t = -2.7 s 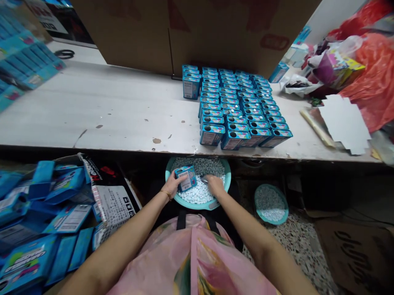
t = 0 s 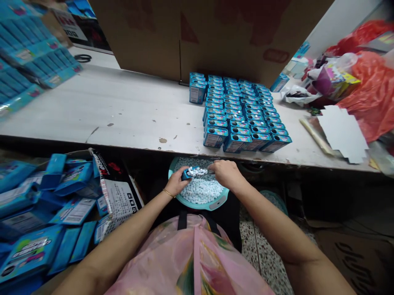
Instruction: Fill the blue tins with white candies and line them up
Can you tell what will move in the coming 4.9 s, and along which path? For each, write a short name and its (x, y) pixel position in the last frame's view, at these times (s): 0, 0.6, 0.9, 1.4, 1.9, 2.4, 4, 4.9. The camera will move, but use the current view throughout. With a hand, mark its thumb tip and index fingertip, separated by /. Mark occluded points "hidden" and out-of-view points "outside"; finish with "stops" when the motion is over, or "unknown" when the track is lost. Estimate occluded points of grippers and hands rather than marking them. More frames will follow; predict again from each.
metal scoop: (204, 170) (212, 173) (215, 168) (216, 182) (212, 178) (218, 173) (211, 189) (212, 182)
blue candy tin: (189, 174) (188, 176) (184, 164) (188, 168) (185, 174) (187, 172) (187, 127) (187, 127)
blue candy tin: (102, 206) (102, 206) (102, 206) (102, 206) (102, 206) (102, 206) hidden (156, 194)
left hand: (190, 180)/(191, 169) (186, 182)/(187, 171) (187, 171)/(184, 158) (191, 175)/(187, 165) (185, 180)/(183, 171) (186, 178)/(187, 167) (120, 202)/(118, 193) (155, 197)/(155, 188)
right hand: (218, 170)/(212, 172) (229, 173)/(221, 171) (231, 171)/(224, 169) (228, 183)/(223, 183) (226, 180)/(218, 179) (233, 176)/(226, 173) (220, 192)/(219, 189) (220, 183)/(216, 183)

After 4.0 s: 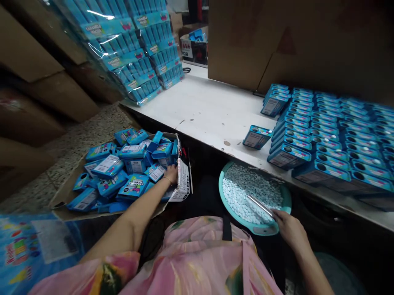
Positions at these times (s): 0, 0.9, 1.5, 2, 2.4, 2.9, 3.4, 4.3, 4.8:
metal scoop: (261, 206) (265, 199) (260, 186) (269, 186) (280, 194) (254, 190) (266, 185) (255, 191) (266, 188)
blue candy tin: hidden (214, 184) (232, 174) (245, 181) (238, 178) (239, 178) (241, 177) (244, 184) (237, 177)
left hand: (183, 176)/(183, 169) (216, 186)/(215, 178) (235, 180)/(232, 171) (246, 187)/(249, 179) (242, 182)/(239, 173) (243, 179)/(239, 173) (245, 185)/(246, 175) (248, 182)/(243, 177) (240, 181)/(238, 171)
right hand: (274, 214)/(271, 211) (276, 205)/(269, 202) (274, 197)/(268, 192) (284, 193)/(276, 191) (297, 203)/(287, 200) (260, 194)/(255, 191) (284, 193)/(275, 189) (262, 197)/(256, 193) (283, 197)/(274, 191)

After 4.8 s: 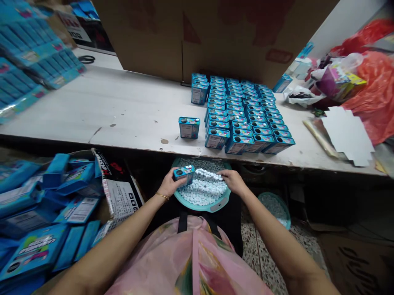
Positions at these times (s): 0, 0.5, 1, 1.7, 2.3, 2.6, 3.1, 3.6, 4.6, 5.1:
blue candy tin: (183, 175) (187, 172) (193, 176) (186, 175) (185, 172) (188, 173) (193, 175) (191, 177) (193, 175) (189, 175)
left hand: (185, 179)/(182, 170) (189, 177)/(185, 169) (194, 181)/(193, 171) (187, 177)/(184, 170) (189, 177)/(185, 168) (191, 178)/(188, 169) (193, 180)/(193, 171) (192, 177)/(188, 172) stops
right hand: (222, 177)/(216, 174) (224, 173)/(218, 171) (219, 171)/(215, 173) (211, 179)/(208, 178) (224, 171)/(219, 170) stops

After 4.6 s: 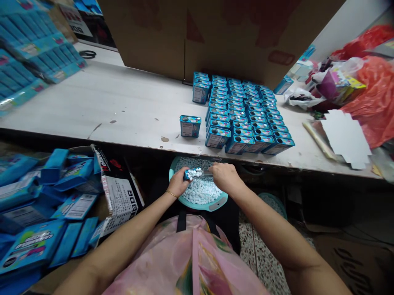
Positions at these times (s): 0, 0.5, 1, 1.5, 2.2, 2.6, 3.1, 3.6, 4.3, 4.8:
metal scoop: (206, 172) (209, 171) (210, 168) (212, 164) (217, 178) (214, 175) (209, 184) (207, 190) (208, 188) hidden
blue candy tin: (190, 126) (190, 126) (190, 126) (190, 126) (190, 126) (195, 103) (197, 100) stops
blue candy tin: (192, 174) (188, 174) (189, 171) (184, 166) (187, 133) (192, 113) (196, 108) stops
blue candy tin: hidden hidden hidden hidden hidden hidden hidden hidden (98, 198) (184, 176)
left hand: (191, 180)/(190, 170) (191, 179)/(187, 170) (194, 178)/(190, 169) (188, 173)/(184, 163) (189, 139)/(179, 117) (191, 117)/(196, 99) (168, 120)/(161, 100) (71, 200)/(59, 187) (91, 210)/(95, 195) (181, 176)/(182, 173)
right hand: (216, 173)/(212, 175) (228, 174)/(219, 171) (226, 172)/(218, 168) (228, 170)/(222, 164) (233, 182)/(225, 178) (232, 181)/(222, 176) (225, 186)/(217, 183) (213, 197)/(213, 196) (219, 189)/(216, 189) unknown

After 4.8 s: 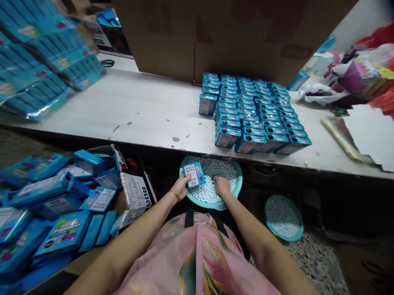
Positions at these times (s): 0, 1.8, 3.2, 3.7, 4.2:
blue candy tin: (194, 175) (203, 173) (199, 175) (193, 182) hidden
left hand: (192, 174)/(193, 171) (201, 173)/(198, 168) (197, 183)/(195, 173) (196, 188)/(190, 178) unknown

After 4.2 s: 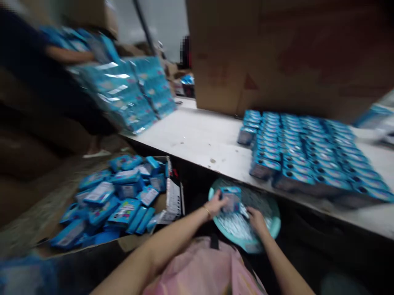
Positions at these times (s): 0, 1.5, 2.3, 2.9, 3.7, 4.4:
metal scoop: (245, 212) (262, 204) (254, 200) (247, 195) (263, 211) (245, 222)
blue candy tin: hidden (234, 193) (226, 186) (232, 196) (244, 140) (246, 141)
right hand: (251, 213)/(243, 213) (281, 213)/(273, 210) (269, 209)/(262, 203) (262, 199)/(258, 199) (280, 221)/(271, 216) (253, 231)/(252, 232)

